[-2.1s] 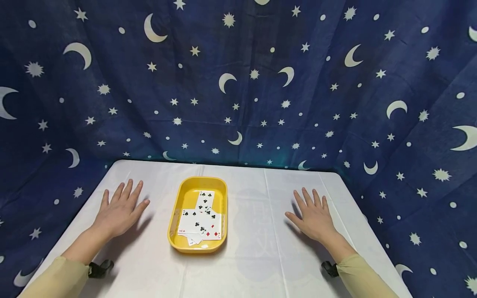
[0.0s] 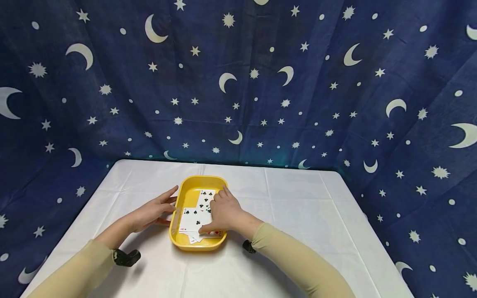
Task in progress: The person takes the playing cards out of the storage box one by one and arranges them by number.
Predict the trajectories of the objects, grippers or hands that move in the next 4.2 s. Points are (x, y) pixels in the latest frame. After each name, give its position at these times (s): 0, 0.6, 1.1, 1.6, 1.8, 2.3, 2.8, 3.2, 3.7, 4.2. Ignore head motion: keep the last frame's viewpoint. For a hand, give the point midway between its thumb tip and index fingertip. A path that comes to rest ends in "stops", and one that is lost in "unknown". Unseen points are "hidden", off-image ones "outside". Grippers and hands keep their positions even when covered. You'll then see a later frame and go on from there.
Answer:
four of clubs playing card: (204, 220) (204, 220) (203, 220) (205, 214) (215, 203) (248, 191) (269, 193) (270, 195) stops
right hand: (208, 222) (207, 224) (206, 223) (207, 212) (216, 204) (250, 191) (272, 194) (272, 197) stops

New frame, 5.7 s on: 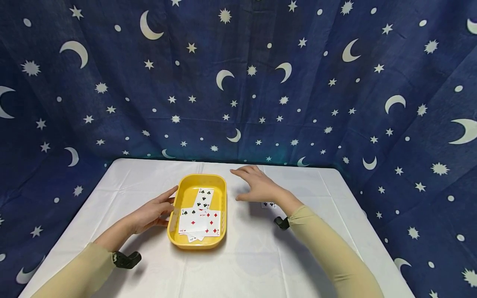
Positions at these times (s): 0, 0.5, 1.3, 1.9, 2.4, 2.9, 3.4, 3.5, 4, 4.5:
right hand: (234, 184) (214, 194) (202, 225) (202, 222) (201, 225) (201, 228) (199, 224) stops

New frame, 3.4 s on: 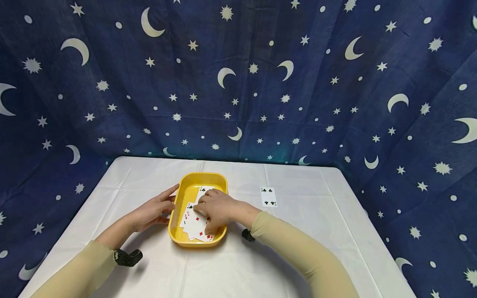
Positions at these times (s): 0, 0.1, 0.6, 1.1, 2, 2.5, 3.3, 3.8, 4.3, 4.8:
ace of diamonds playing card: (197, 220) (197, 219) (196, 219) (197, 220) (197, 215) (218, 199) (263, 204) (272, 217) (274, 224) (273, 225)
right hand: (200, 222) (200, 221) (199, 222) (199, 223) (201, 218) (221, 200) (266, 206) (275, 219) (277, 226) (276, 227)

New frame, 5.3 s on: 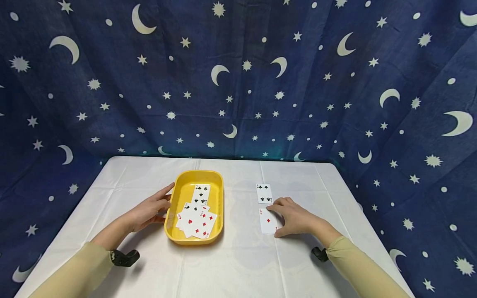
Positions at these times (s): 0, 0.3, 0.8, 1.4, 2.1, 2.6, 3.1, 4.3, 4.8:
five of diamonds playing card: (204, 223) (204, 223) (204, 223) (204, 223) (204, 223) (204, 223) (202, 226) (194, 218) (194, 217)
right hand: (272, 223) (272, 223) (272, 224) (272, 222) (241, 205) (207, 215) (207, 227) (200, 223) (198, 221)

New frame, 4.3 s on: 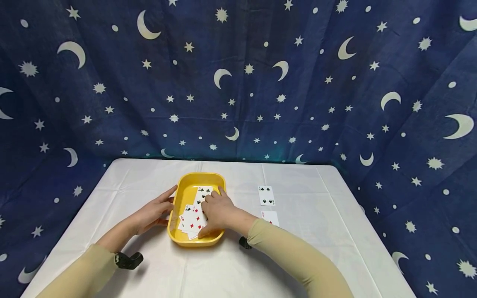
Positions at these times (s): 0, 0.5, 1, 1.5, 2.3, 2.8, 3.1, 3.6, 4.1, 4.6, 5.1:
five of diamonds playing card: (197, 219) (197, 219) (196, 214) (212, 204) (264, 218) (276, 245) (277, 253) stops
right hand: (202, 224) (200, 223) (199, 219) (215, 206) (266, 220) (279, 247) (280, 256) stops

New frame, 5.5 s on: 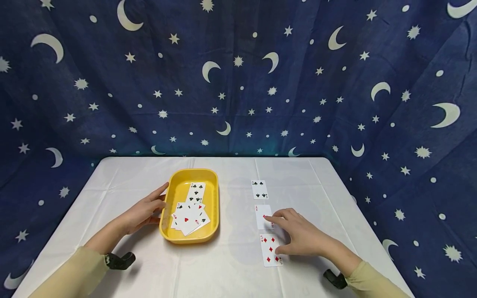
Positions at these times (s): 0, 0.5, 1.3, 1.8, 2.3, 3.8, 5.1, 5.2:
ace of hearts playing card: (186, 219) (186, 219) (186, 219) (186, 221) (186, 220) (192, 205) (257, 196) (263, 198)
right hand: (272, 236) (249, 212) (200, 204) (190, 216) (188, 220) (195, 207) (260, 197) (267, 199)

